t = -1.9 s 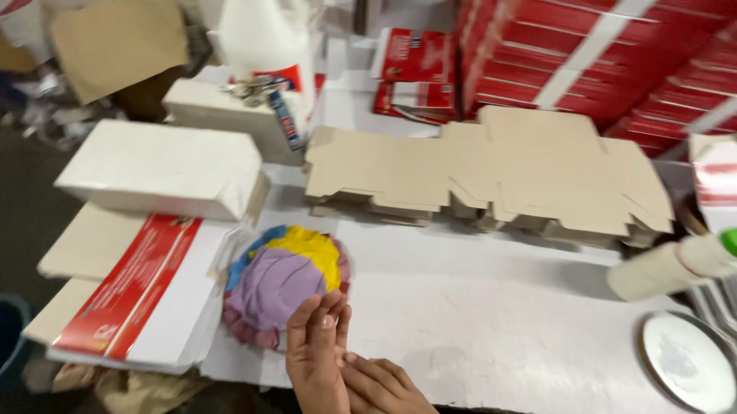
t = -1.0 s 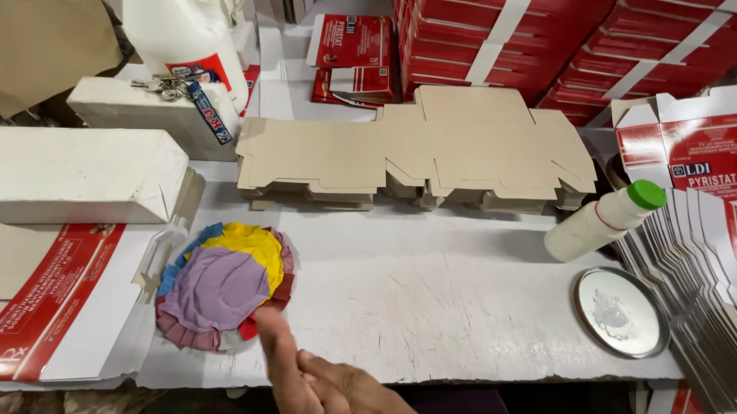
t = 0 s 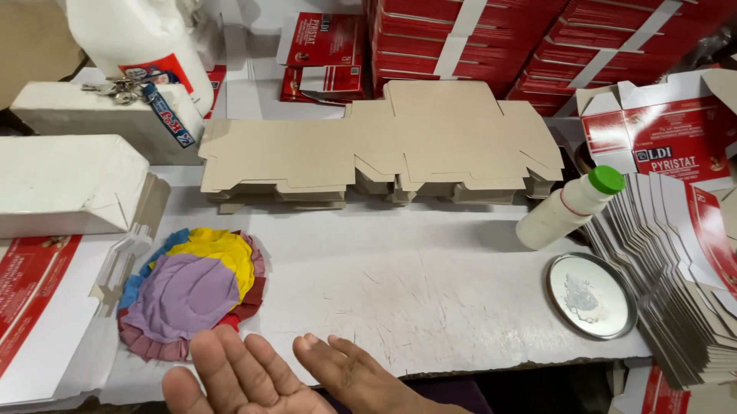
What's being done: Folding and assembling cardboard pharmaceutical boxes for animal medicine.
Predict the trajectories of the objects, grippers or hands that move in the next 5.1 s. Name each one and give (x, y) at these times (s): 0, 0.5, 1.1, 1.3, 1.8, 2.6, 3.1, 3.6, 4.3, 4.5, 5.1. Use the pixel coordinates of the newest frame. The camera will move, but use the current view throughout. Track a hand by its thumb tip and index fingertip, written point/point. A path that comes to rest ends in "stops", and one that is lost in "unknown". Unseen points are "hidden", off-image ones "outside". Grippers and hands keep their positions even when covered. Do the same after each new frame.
batch of red-and-white flat carton blanks: (389, 146) (389, 146) (389, 146) (389, 146) (389, 146) (389, 146) (389, 146) (379, 143) (427, 129) (426, 136) (362, 244)
left hand: outside/(187, 368) (210, 371)/(159, 330) (197, 286)/(197, 262) (228, 253)/(228, 231) (216, 175)/(199, 163) (213, 184)/(198, 172) (221, 185)/(196, 173) (213, 176)/(196, 165) (451, 171)/(470, 151) (386, 104)/(356, 89) (273, 272)/(271, 247)
right hand: (304, 355)/(256, 340) outside/(261, 400) (427, 169)/(435, 151) (511, 130)/(536, 100) (519, 124)/(545, 112) (592, 194)/(698, 153) (519, 187)/(542, 147) (519, 152)/(560, 123) (475, 125)/(489, 94) (474, 130)/(487, 106) (426, 268)/(437, 218)

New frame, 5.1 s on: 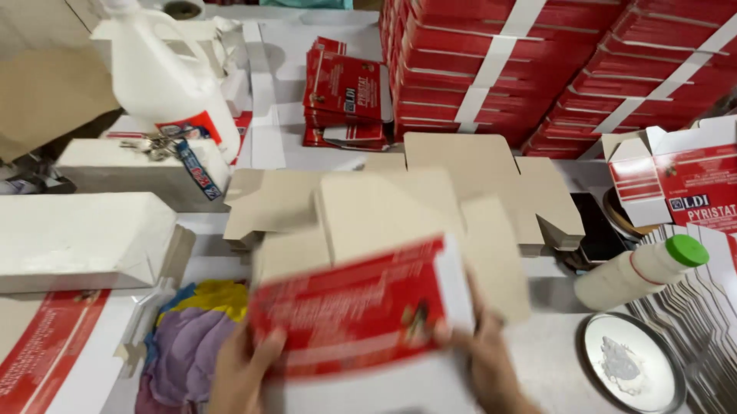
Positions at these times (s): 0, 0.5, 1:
batch of red-and-white flat carton blanks: (374, 305) (344, 374) (374, 383)
left hand: (282, 330)/(282, 299) (238, 380)/(243, 352) (275, 375)/(312, 342)
right hand: (441, 333)/(454, 274) (455, 338)/(434, 321) (542, 359)/(498, 336)

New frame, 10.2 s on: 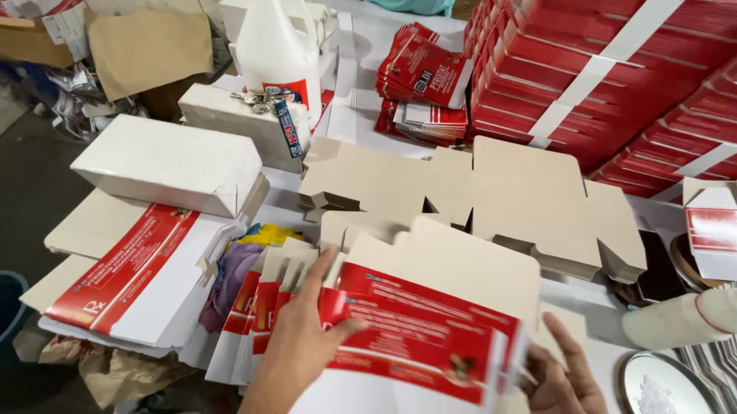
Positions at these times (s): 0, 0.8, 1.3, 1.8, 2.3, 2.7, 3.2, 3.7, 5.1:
batch of red-and-white flat carton blanks: (409, 328) (410, 334) (405, 331) (416, 327) (413, 320) (415, 308) (409, 329) (407, 341) (408, 341)
left hand: (373, 324)/(332, 239) (331, 313)/(301, 254) (332, 304)/(329, 283) (302, 302)/(270, 258) (269, 300)/(252, 267) unknown
right hand: (558, 366)/(554, 326) (532, 323)/(534, 286) (463, 337)/(467, 287) (527, 354)/(553, 310) (401, 351)/(418, 307) (500, 329)/(536, 296) (485, 339)/(493, 306) (355, 365)/(376, 307) (314, 373)/(331, 303)

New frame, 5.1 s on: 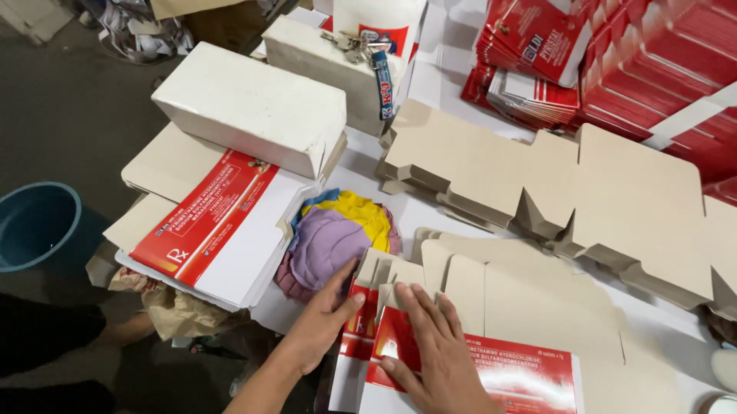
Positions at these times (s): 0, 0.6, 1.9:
left hand: (363, 298)/(359, 261) (372, 300)/(358, 252) (383, 349)/(362, 295)
right hand: (380, 361)/(407, 292) (380, 365)/(405, 299) (582, 327)/(635, 308)

